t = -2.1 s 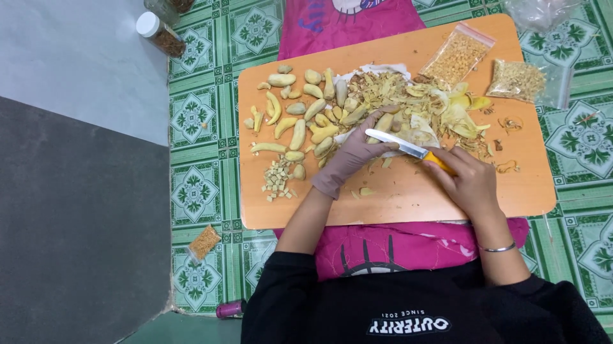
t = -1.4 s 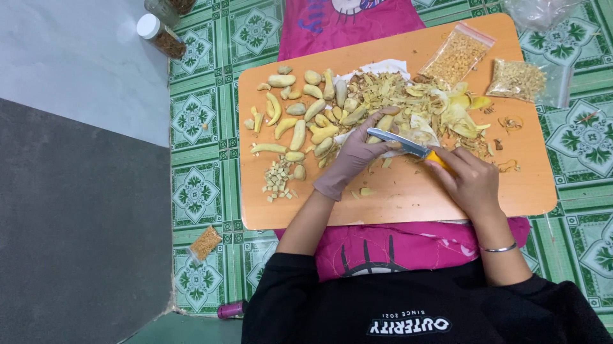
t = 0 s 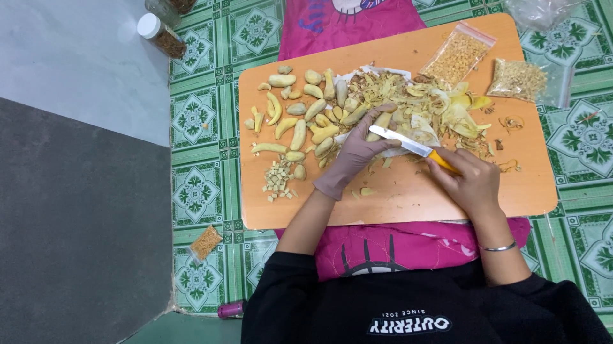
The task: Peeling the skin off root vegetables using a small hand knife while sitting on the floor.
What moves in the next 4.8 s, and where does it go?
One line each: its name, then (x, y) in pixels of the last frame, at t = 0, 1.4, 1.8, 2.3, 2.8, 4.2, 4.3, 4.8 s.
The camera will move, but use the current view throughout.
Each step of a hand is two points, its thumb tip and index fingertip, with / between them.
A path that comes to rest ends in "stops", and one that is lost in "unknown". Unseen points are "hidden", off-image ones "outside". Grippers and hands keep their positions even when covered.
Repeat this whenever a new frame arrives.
knife with yellow handle: (416, 147) (393, 136) (401, 139) (425, 129) (456, 114) (408, 150) stops
right hand: (431, 161)/(435, 152) (412, 150)/(417, 143) (418, 153)/(424, 146) (442, 143)/(449, 137) (462, 133)/(467, 129) (424, 155)/(435, 151) stops

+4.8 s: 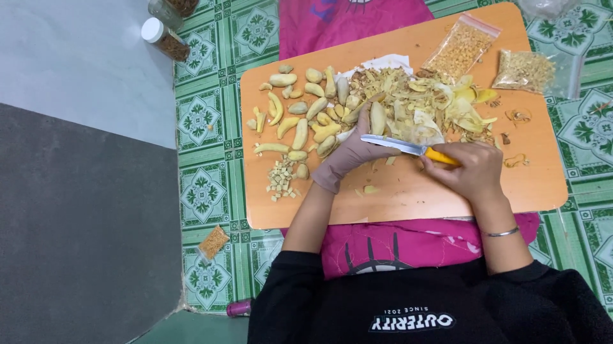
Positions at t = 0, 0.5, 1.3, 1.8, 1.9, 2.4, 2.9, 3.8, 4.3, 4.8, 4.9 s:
knife with yellow handle: (410, 148) (413, 143) (417, 144) (418, 138) (413, 146) (412, 145) (417, 143) (412, 144) (422, 134) (436, 124) (440, 133)
pale oblong ginger root piece: (377, 119) (379, 120) (378, 120) (378, 124) (379, 123) (381, 122) (382, 126) (381, 128) (384, 129) (368, 120) (362, 116)
left hand: (400, 155)/(381, 96) (399, 151)/(389, 100) (402, 152)/(387, 98) (397, 145)/(383, 101) (400, 152)/(384, 98) (402, 152)/(393, 103) (402, 151)/(395, 109) (399, 147)/(392, 112) (404, 147)/(395, 113) (347, 106)/(376, 92) (342, 105)/(368, 98)
right hand: (426, 154)/(438, 147) (428, 150)/(441, 145) (431, 151)/(442, 143) (433, 154)/(444, 144) (431, 158)/(441, 149) (427, 153)/(440, 146) (431, 153)/(442, 145) (429, 156)/(441, 149) (436, 148)/(447, 141) (450, 143)/(456, 133) (453, 154)/(457, 141)

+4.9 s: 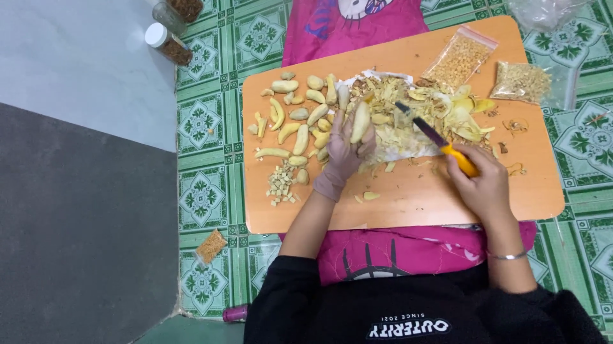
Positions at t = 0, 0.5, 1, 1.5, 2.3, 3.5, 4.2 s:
knife with yellow handle: (437, 139) (439, 153) (442, 159) (475, 158) (406, 168) (399, 161) (404, 162)
pale oblong ginger root piece: (360, 122) (361, 123) (361, 123) (371, 124) (372, 127) (368, 127) (368, 129)
left hand: (341, 111)/(366, 105) (341, 112)/(367, 106) (348, 117)/(368, 101) (355, 117)/(376, 93) (356, 119)/(380, 99) (351, 119)/(373, 96) (353, 121)/(373, 96)
right hand: (449, 159)/(453, 146) (461, 167)/(464, 154) (460, 180)/(464, 164) (492, 174)/(491, 151) (433, 181)/(433, 168) (424, 176)/(419, 160) (424, 176)/(420, 162)

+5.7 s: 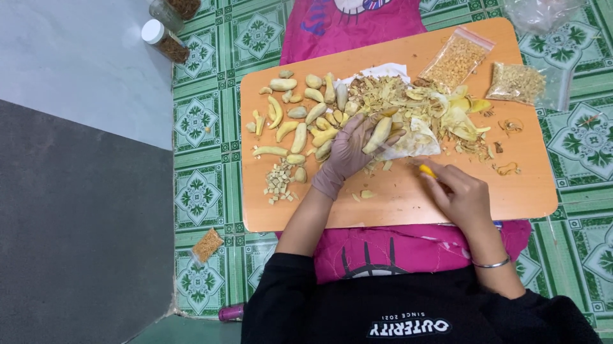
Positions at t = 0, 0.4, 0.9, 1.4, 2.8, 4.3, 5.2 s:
left hand: (360, 114)/(390, 112) (372, 130)/(395, 110) (396, 157)/(399, 113) (396, 157)/(400, 115) (397, 156)/(392, 108) (398, 151)/(399, 120) (395, 150)/(397, 128)
right hand: (426, 173)/(425, 160) (427, 168)/(428, 153) (423, 174)/(423, 159) (425, 175)/(426, 162) (426, 179)/(427, 167) (430, 174)/(434, 162) (433, 172)/(438, 160)

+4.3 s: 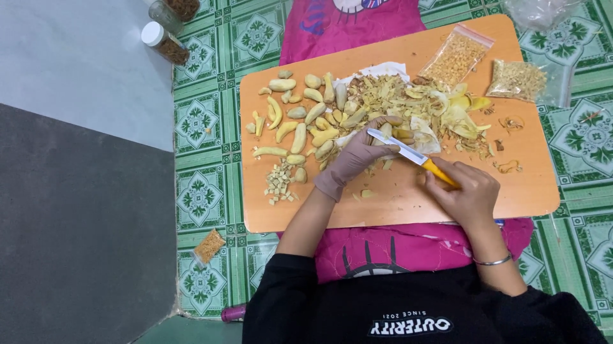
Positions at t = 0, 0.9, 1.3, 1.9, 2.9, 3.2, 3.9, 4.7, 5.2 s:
pale oblong ginger root piece: (381, 135) (383, 138) (370, 137) (368, 133) (373, 128) (374, 127) (375, 127) stops
left hand: (398, 151)/(399, 120) (394, 150)/(396, 128) (368, 127)/(381, 106) (366, 118)/(382, 106) (391, 153)/(377, 97) (392, 153)/(378, 99) (391, 158)/(381, 101) (394, 162)/(390, 107) (392, 160)/(390, 104)

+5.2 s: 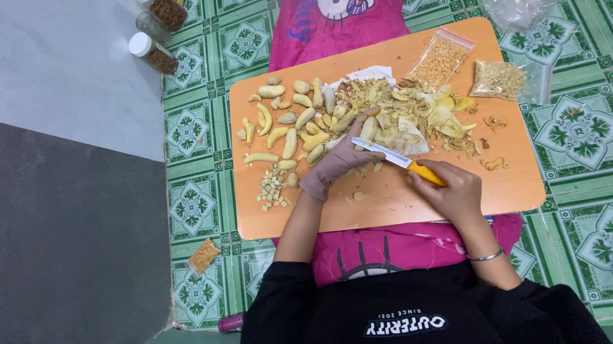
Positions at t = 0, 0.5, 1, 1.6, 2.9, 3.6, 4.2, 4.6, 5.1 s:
knife with yellow handle: (398, 160) (398, 159) (399, 159) (399, 160) (405, 161) (406, 157) (396, 151) (393, 149) (396, 145)
pale oblong ginger root piece: (367, 132) (366, 131) (366, 131) (366, 132) (368, 138) (367, 140) (375, 144) (366, 139) (367, 142)
left hand: (380, 162)/(376, 107) (382, 163)/(375, 113) (378, 157)/(370, 106) (380, 159)/(372, 108) (384, 160)/(380, 122) (386, 159)/(380, 127) (396, 161)/(391, 125) (388, 158)/(383, 122) (384, 159)/(383, 125)
right hand: (413, 174)/(421, 164) (415, 175)/(422, 164) (415, 175)/(423, 165) (416, 176)/(424, 166) (420, 175)/(429, 166) (421, 173)/(428, 162) (412, 168)/(419, 156) (409, 165)/(416, 153) (412, 161)/(418, 149)

